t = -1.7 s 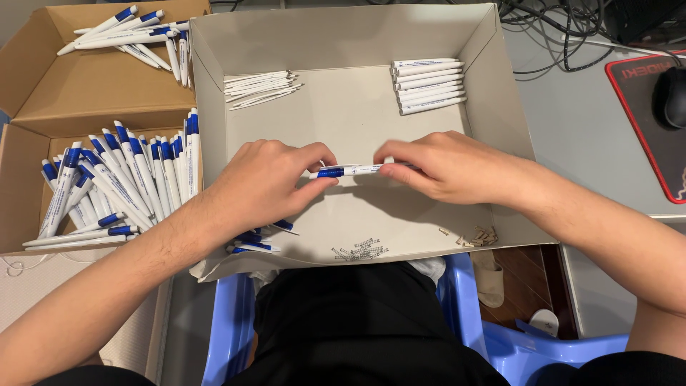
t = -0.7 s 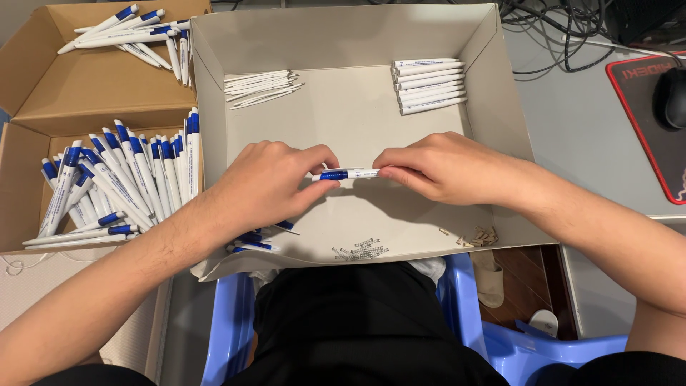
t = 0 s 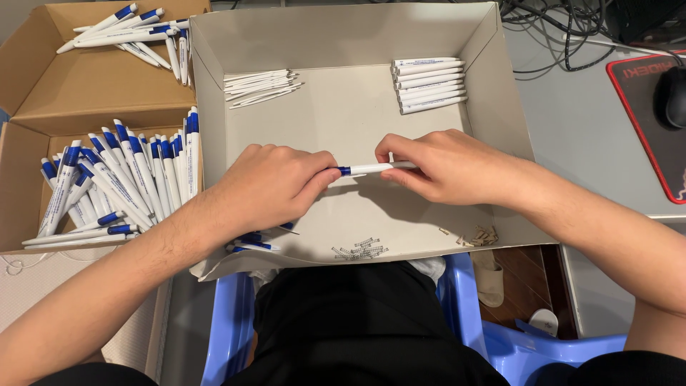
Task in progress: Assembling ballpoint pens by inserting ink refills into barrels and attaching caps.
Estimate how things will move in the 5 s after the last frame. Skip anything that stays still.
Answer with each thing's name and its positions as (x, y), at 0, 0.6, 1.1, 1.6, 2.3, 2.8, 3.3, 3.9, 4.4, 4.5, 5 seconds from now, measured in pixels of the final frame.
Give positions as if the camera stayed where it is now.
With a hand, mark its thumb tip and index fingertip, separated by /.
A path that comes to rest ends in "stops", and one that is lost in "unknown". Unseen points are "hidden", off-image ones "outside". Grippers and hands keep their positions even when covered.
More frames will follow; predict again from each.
blue pen cap with white clip: (339, 172) (335, 169) (336, 168) (333, 167) (339, 148) (337, 163) (337, 157) (349, 163) (338, 171) (335, 179) (271, 202)
white pen barrel: (385, 166) (386, 167) (384, 165) (388, 160) (388, 167) (395, 180) (396, 183) hidden hidden hidden (391, 182)
left hand: (331, 174)/(326, 186) (332, 176)/(335, 168) (322, 157)/(316, 183) (317, 155)/(310, 189) (329, 163)/(333, 153) (327, 169)/(330, 157) (326, 163)/(330, 148) (329, 163)/(367, 129) (319, 172)/(323, 165) (312, 181)/(322, 168) (248, 196)/(252, 194)
right hand: (390, 174)/(391, 169) (390, 172)/(391, 169) (387, 174)/(390, 168) (393, 170)/(390, 162) (393, 173)/(391, 171) (400, 182)/(393, 172) (396, 185)/(388, 165) (365, 178)/(330, 170) (358, 194)/(347, 199) (358, 199)/(345, 208) (401, 197)/(396, 203)

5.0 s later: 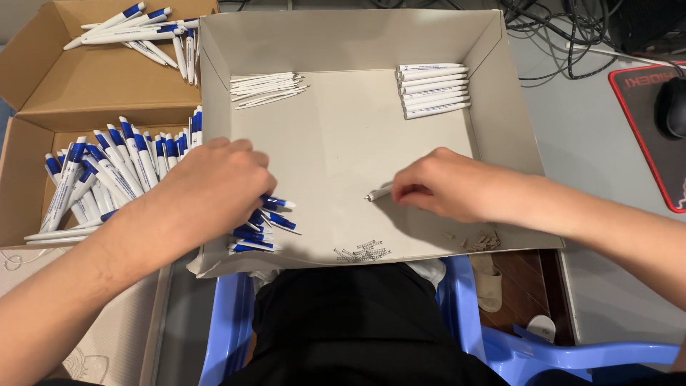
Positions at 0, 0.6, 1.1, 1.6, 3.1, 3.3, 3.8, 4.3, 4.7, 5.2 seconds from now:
white pen barrel: (387, 190) (387, 190) (387, 190) (395, 181) (411, 95) (410, 93) (433, 48) (430, 72) (428, 76) (454, 112)
thin white ink refill: hidden hidden hidden hidden (338, 138) (336, 137) (328, 126) (329, 124) (332, 127) (333, 129)
left hand: (252, 197)/(255, 195) (236, 206)/(237, 213) (270, 203)/(262, 197) (313, 190)/(315, 184) (305, 165)/(320, 175) (302, 163)/(318, 175) (294, 159)/(308, 169) stops
right hand: (404, 201)/(399, 207) (460, 220)/(459, 219) (446, 212)/(448, 212) (403, 180)/(404, 173) (440, 87)/(431, 81) (443, 86)/(430, 78) (460, 52)/(448, 46) (439, 71)/(441, 71) (441, 70)/(444, 72) (430, 105)/(442, 80)

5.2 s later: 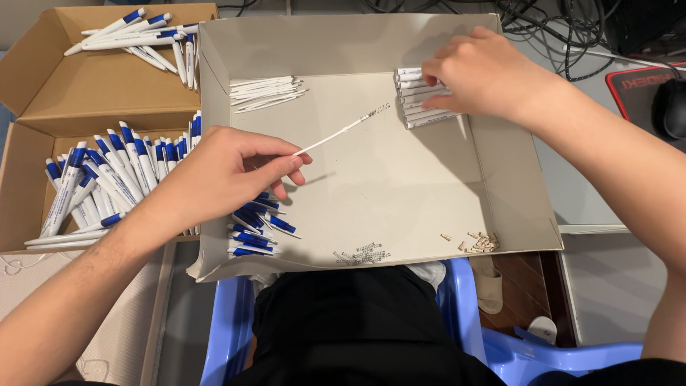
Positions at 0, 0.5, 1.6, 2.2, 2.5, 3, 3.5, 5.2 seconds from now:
small metal spring: (381, 109) (380, 115) (373, 139) hidden hidden hidden hidden (381, 241)
left hand: (299, 163)/(308, 174) (301, 163)/(303, 187) (282, 146)/(285, 155) (215, 93)/(227, 102) (213, 79)/(228, 90) (222, 40)/(217, 44) (150, 117)/(125, 118) unknown
right hand: (431, 109)/(442, 84) (424, 127)/(446, 113) (376, 138)/(378, 160) (378, 214)/(381, 220) (375, 231)/(389, 227) (374, 236)/(384, 231) (381, 240)/(391, 242) (403, 177)/(393, 174)

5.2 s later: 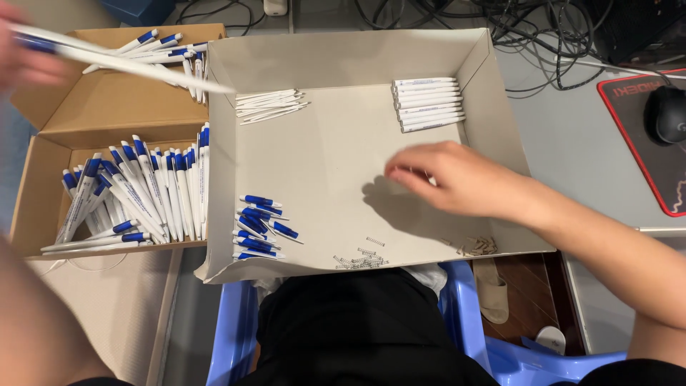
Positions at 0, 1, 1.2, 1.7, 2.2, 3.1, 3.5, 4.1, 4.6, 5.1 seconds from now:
right hand: (395, 179)/(386, 178) (398, 166)/(398, 178) (397, 166)/(390, 169) (394, 163)/(399, 179) (393, 170)/(399, 185) (393, 174)/(409, 191) (388, 169)/(401, 179) (396, 169)/(398, 174) (395, 167)/(403, 185) (393, 164)/(407, 184)

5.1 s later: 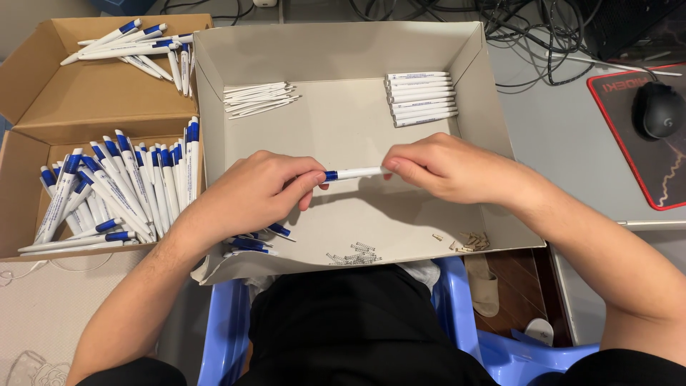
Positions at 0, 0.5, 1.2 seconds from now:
right hand: (389, 160)/(403, 181) (388, 170)/(389, 172) (387, 174)/(392, 185)

